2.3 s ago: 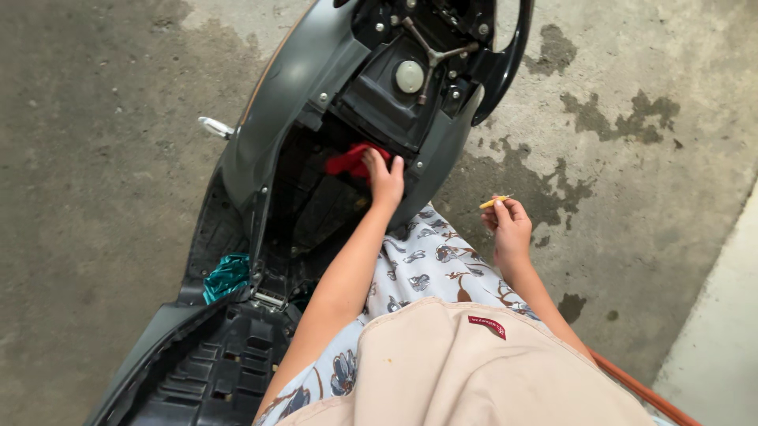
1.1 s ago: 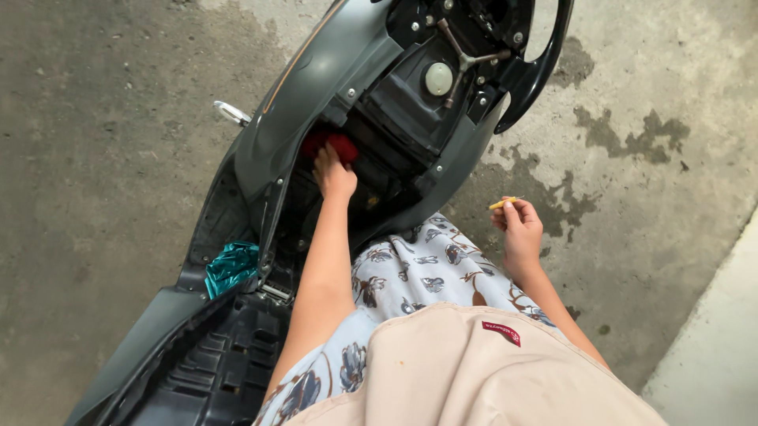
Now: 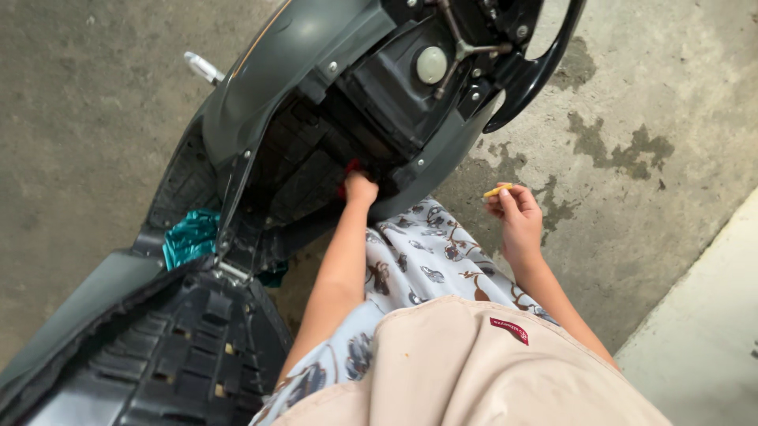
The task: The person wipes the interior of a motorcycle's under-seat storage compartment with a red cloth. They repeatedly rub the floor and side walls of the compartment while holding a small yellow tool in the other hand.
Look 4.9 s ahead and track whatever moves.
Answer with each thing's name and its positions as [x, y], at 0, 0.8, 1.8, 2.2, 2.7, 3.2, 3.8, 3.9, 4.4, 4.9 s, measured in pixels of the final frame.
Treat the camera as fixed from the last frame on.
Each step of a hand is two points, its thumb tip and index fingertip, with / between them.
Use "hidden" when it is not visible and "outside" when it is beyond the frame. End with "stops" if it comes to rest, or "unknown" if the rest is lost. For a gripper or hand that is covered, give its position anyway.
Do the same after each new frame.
red cloth: [349, 175] [346, 178] [327, 182] [271, 199] [274, 197] [316, 197] [343, 179] [346, 176] [273, 213] [317, 176]
small yellow tool: [497, 189] [464, 189] [438, 188] [439, 183] [442, 171] [471, 170] [467, 172] [471, 178] [478, 190] [405, 176]
left hand: [372, 179]/[371, 174] [362, 191]/[366, 184] [329, 195]/[329, 192] [300, 194]/[273, 191] [313, 187]/[285, 186] [348, 172]/[325, 172] [343, 180]/[333, 177] [347, 178]/[336, 176] [292, 202]/[295, 203] [295, 214]/[289, 214]
right hand: [504, 193]/[499, 189] [470, 190]/[466, 187] [443, 187]/[439, 186] [443, 183]/[440, 181] [447, 171]/[444, 171] [475, 167]/[472, 165] [473, 173]/[469, 171] [475, 178]/[471, 176] [479, 190]/[481, 185] [417, 184]/[413, 190]

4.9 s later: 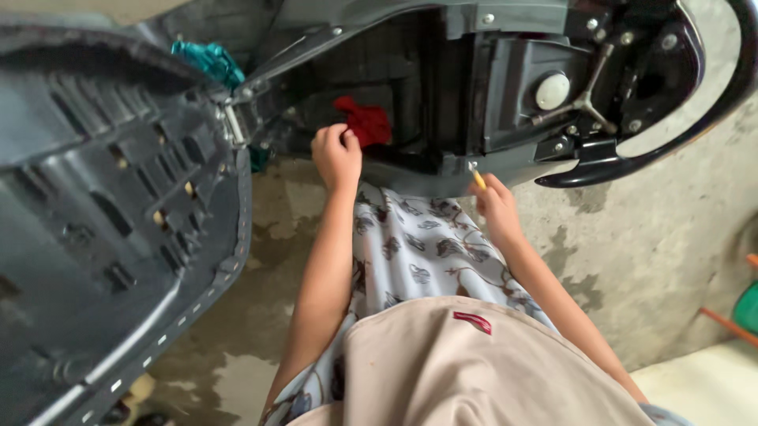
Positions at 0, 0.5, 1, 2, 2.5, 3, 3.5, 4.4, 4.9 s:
red cloth: [366, 122] [366, 122] [374, 132] [338, 118] [373, 135] [363, 127] [375, 121] [377, 129] [376, 121]
small yellow tool: [477, 178] [374, 134] [384, 130] hidden hidden hidden hidden hidden hidden
left hand: [349, 132]/[345, 128] [341, 151]/[307, 136] [367, 176]/[313, 128] [370, 174]/[314, 129] [369, 173]/[312, 127] [369, 174]/[314, 129] stops
right hand: [482, 192]/[473, 194] [390, 137]/[377, 131] [392, 134]/[385, 135] [355, 128]/[352, 128] [379, 132]/[378, 133] [373, 128]/[373, 127] [387, 118]/[383, 119] [384, 140]/[379, 139] [378, 124]/[378, 124]

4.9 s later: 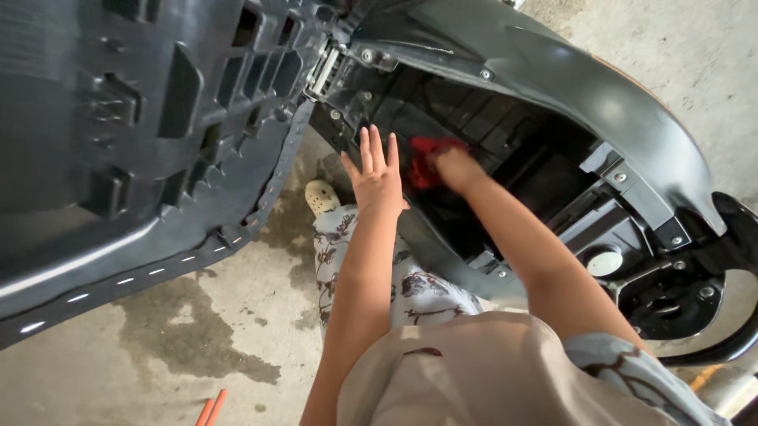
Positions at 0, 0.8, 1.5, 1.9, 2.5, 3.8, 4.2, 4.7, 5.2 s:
red cloth: [428, 159] [406, 125] [406, 125] [406, 125] [377, 94] [374, 103] [396, 95] [372, 117] [356, 87]
small yellow tool: hidden [459, 171] [355, 160] [337, 163] [323, 175] [323, 177] [325, 185] [322, 179] [320, 171]
left hand: [405, 207]/[391, 133] [404, 207]/[386, 128] [364, 176]/[375, 175] [351, 162]/[353, 169] [340, 171]/[348, 178] [345, 175]/[352, 179] [343, 182]/[352, 188] [344, 175]/[355, 183] [345, 168]/[358, 175]
right hand: [432, 165]/[430, 163] [459, 171]/[458, 174] [346, 167]/[347, 170] [349, 157]/[354, 153] [378, 108]/[391, 79] [377, 117]/[366, 96] [379, 103]/[378, 82] [367, 101]/[364, 97] [349, 78]/[335, 81]

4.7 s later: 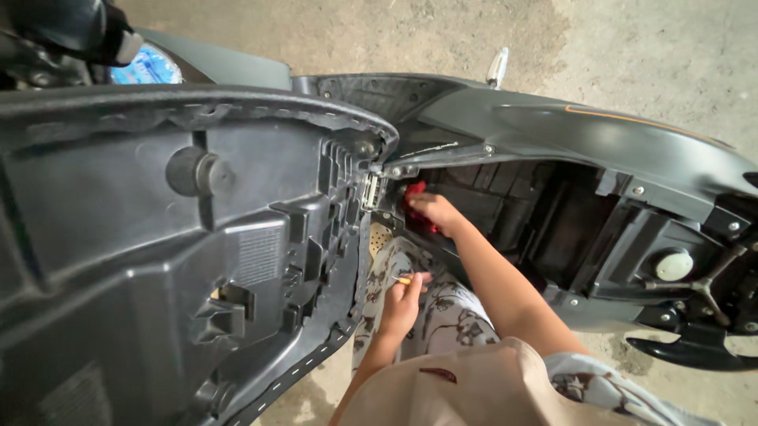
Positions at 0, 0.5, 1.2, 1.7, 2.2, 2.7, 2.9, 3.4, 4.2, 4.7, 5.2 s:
red cloth: [417, 204] [401, 195] [398, 203] [395, 194] [423, 212] [450, 219] [444, 214] [417, 216] [462, 236] [431, 227] [526, 247]
small yellow tool: [403, 280] [401, 280] [402, 275] [396, 278] [380, 292] [384, 302] [392, 307] [388, 302] [392, 292] [400, 289] [410, 282]
left hand: [418, 274]/[428, 274] [420, 272]/[429, 272] [418, 267]/[430, 266] [415, 272]/[428, 272] [397, 287]/[414, 285] [401, 298]/[415, 296] [411, 302]/[425, 300] [406, 298]/[420, 296] [413, 288]/[428, 286] [420, 284]/[433, 282] [428, 279]/[442, 278]
right hand: [412, 200]/[408, 195] [400, 203]/[387, 201] [392, 215]/[381, 206] [405, 199]/[395, 175] [399, 230]/[405, 208] [419, 200]/[423, 213] [414, 191]/[414, 201] [388, 220]/[391, 206] [430, 248]/[431, 237] [409, 228]/[411, 221] [473, 266]/[502, 263]

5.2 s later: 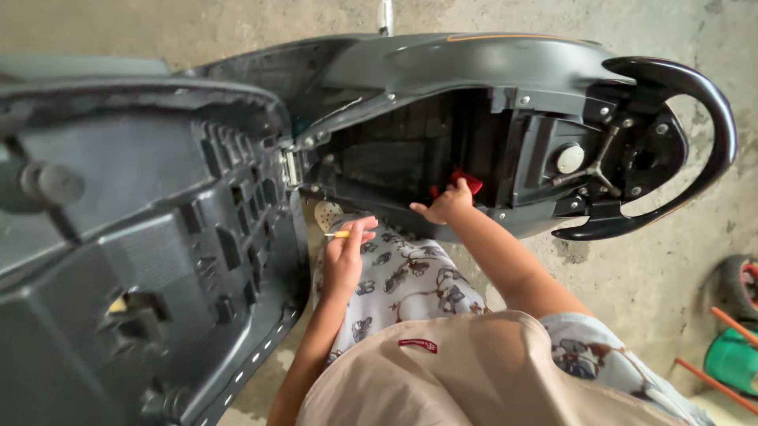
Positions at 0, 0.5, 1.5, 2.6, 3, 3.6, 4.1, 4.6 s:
red cloth: [462, 183] [435, 183] [367, 168] [436, 184] [410, 179] [373, 173] [421, 205] [396, 199]
small yellow tool: [340, 234] [321, 252] [326, 252] [335, 244] [334, 252] [340, 260] [346, 275] [402, 252]
left hand: [356, 227]/[372, 224] [337, 242]/[354, 237] [341, 239]/[356, 234] [352, 234]/[363, 229] [349, 240]/[361, 236] [356, 248]/[368, 246] [362, 266]/[378, 257] [422, 249]/[429, 242]
right hand: [412, 211]/[442, 203] [396, 179]/[410, 181] [363, 142]/[376, 158] [382, 170]/[402, 180] [375, 167]/[380, 168] [358, 170]/[375, 182] [426, 199]/[420, 193] [516, 222]/[518, 232]

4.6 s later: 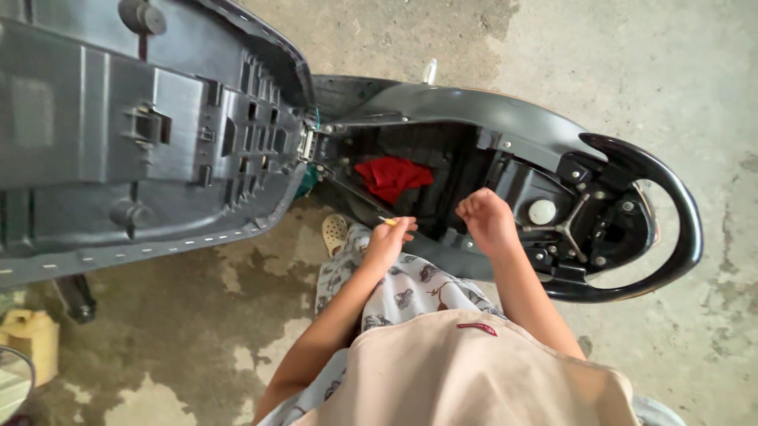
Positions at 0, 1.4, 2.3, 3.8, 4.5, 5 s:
red cloth: [392, 176] [438, 141] [433, 158] [494, 167] [506, 116] [412, 118]
small yellow tool: [390, 221] [515, 232] [541, 223] [560, 248] [562, 251] [555, 248]
left hand: [405, 219]/[414, 221] [430, 155]/[439, 134] [420, 167]/[422, 161] [495, 168]/[493, 156] [503, 134]/[516, 123] [412, 122]/[411, 121]
right hand: [476, 195]/[477, 202] [530, 226]/[520, 222] [555, 218]/[540, 218] [576, 245]/[563, 243] [579, 249]/[567, 246] [571, 243]/[559, 242]

